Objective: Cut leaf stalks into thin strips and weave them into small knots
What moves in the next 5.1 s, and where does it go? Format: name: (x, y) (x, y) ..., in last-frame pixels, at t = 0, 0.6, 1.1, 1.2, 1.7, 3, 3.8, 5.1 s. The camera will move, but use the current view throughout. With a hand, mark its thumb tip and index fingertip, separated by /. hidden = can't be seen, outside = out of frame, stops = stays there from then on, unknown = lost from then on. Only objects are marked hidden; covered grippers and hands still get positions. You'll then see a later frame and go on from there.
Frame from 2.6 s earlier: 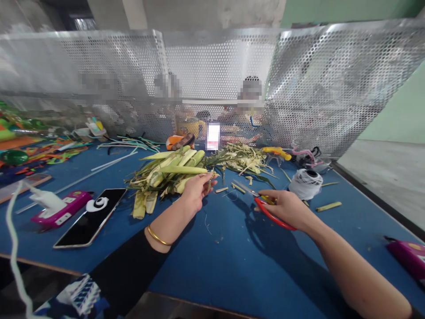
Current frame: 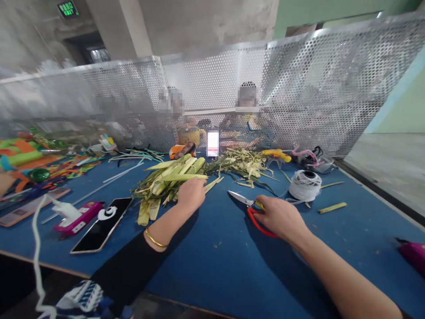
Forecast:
red and yellow scissors: (255, 209) (256, 205) (263, 196) (262, 193) (267, 194) (269, 192) (270, 191) (257, 211)
long tapered pale green leaf: (208, 187) (224, 200) (210, 183) (211, 184) (215, 188) (218, 191) (216, 186) (221, 199)
left hand: (210, 192)/(211, 191) (227, 197)/(227, 199) (209, 185)/(207, 196) (210, 186)/(207, 197) (212, 190)/(213, 196) (214, 192)/(214, 199) (212, 189)/(210, 200) (227, 192)/(221, 201)
right hand: (258, 210)/(257, 203) (261, 208)/(260, 198) (254, 200)/(254, 191) (253, 199)/(254, 189) (255, 195)/(255, 190) (257, 190)/(258, 192) (256, 189)/(258, 191) (216, 211)/(223, 218)

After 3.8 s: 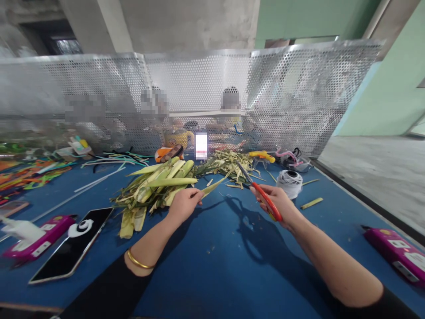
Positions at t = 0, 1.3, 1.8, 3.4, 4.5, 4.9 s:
red and yellow scissors: (260, 192) (248, 212) (248, 212) (241, 210) (240, 212) (255, 218)
long tapered pale green leaf: (207, 190) (214, 203) (224, 204) (208, 191) (208, 192) (195, 185)
left hand: (203, 193)/(201, 205) (218, 196)/(212, 205) (220, 201)/(218, 200) (206, 192)/(207, 201) (206, 193)/(206, 203) (196, 186)/(199, 193)
right hand: (246, 191)/(248, 192) (208, 216)/(215, 222) (234, 205)/(231, 208) (228, 213)/(231, 201) (227, 214)/(230, 215) (248, 227)/(247, 219)

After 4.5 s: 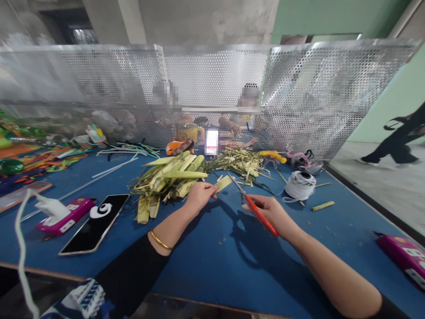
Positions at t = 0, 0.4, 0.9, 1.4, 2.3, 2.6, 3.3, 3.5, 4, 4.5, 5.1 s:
red and yellow scissors: (253, 206) (266, 214) (257, 209) (247, 188) (257, 189) stops
long tapered pale green leaf: (219, 186) (208, 179) (207, 178) (214, 196) (233, 210) (231, 213) (228, 213) (226, 210) (235, 191) (234, 189) (240, 178)
left hand: (218, 187)/(216, 197) (209, 179)/(211, 186) (210, 179)/(212, 184) (221, 187)/(219, 190) (237, 191)/(233, 202) (237, 192)/(230, 200) (235, 193)/(229, 201) (232, 191)/(228, 197) (242, 200)/(230, 197) (235, 194)/(232, 203) (228, 193)/(229, 196)
right hand: (240, 208)/(241, 209) (260, 222)/(257, 215) (248, 213)/(244, 205) (250, 191)/(249, 188) (238, 188)/(235, 188) (241, 190)/(237, 187) (239, 199)/(237, 193) (235, 203)/(234, 201) (235, 201)/(237, 200) (237, 193)/(239, 191) (242, 188)/(244, 186)

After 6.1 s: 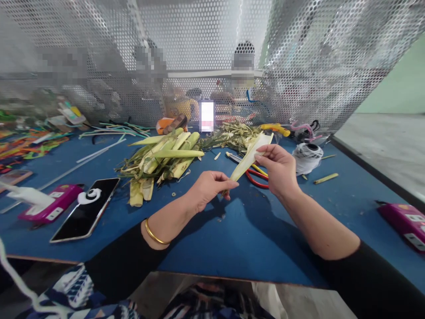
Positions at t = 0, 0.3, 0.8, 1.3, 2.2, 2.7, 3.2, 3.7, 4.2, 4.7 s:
long tapered pale green leaf: (248, 160) (253, 158) (261, 153) (225, 194) (229, 212) (228, 213) (225, 212) (226, 213) (228, 208) (225, 208)
left hand: (240, 185)/(232, 188) (243, 188)/(234, 193) (240, 175)/(234, 193) (225, 168)/(221, 169) (233, 174)/(231, 178) stops
right hand: (255, 156)/(259, 152) (261, 153)/(266, 148) (272, 145)/(276, 140) (228, 183)/(230, 182) (232, 178)/(234, 178) (229, 178)/(236, 179) (229, 176)/(235, 178) (232, 177)/(236, 182) (231, 176)/(236, 179) (230, 176)/(235, 179)

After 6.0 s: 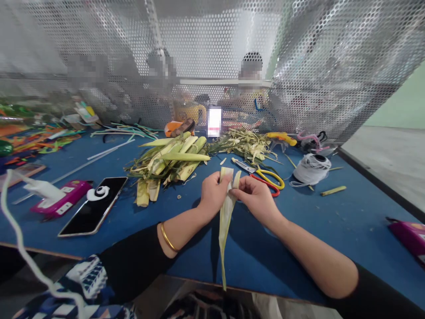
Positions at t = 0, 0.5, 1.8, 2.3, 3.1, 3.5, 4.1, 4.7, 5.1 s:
long tapered pale green leaf: (226, 213) (225, 211) hidden hidden (231, 197) (233, 215) (234, 218) stops
thin pale leaf strip: (237, 180) (236, 183) (256, 202) (259, 193) (261, 181) (250, 179) (250, 175) stops
right hand: (231, 190)/(236, 192) (228, 195)/(232, 195) (241, 206)/(236, 209) unknown

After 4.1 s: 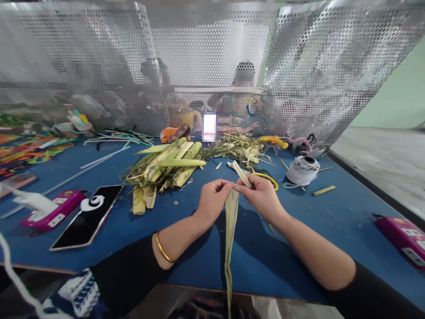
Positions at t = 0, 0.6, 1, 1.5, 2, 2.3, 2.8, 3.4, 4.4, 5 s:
long tapered pale green leaf: (230, 222) (232, 223) (232, 223) (228, 223) (225, 224) (232, 222) (231, 221) (224, 216) (225, 209) (225, 204)
thin pale leaf strip: (244, 179) (243, 180) (245, 179) (241, 185) (241, 196) (240, 190) (237, 192) (236, 197) (237, 191) (239, 197)
right hand: (233, 187)/(238, 189) (236, 187)/(239, 190) (234, 187)/(238, 190) (231, 189)/(236, 191) (233, 191)/(235, 193) (230, 192)/(237, 197) (229, 195)/(236, 198) (233, 192)/(234, 196) stops

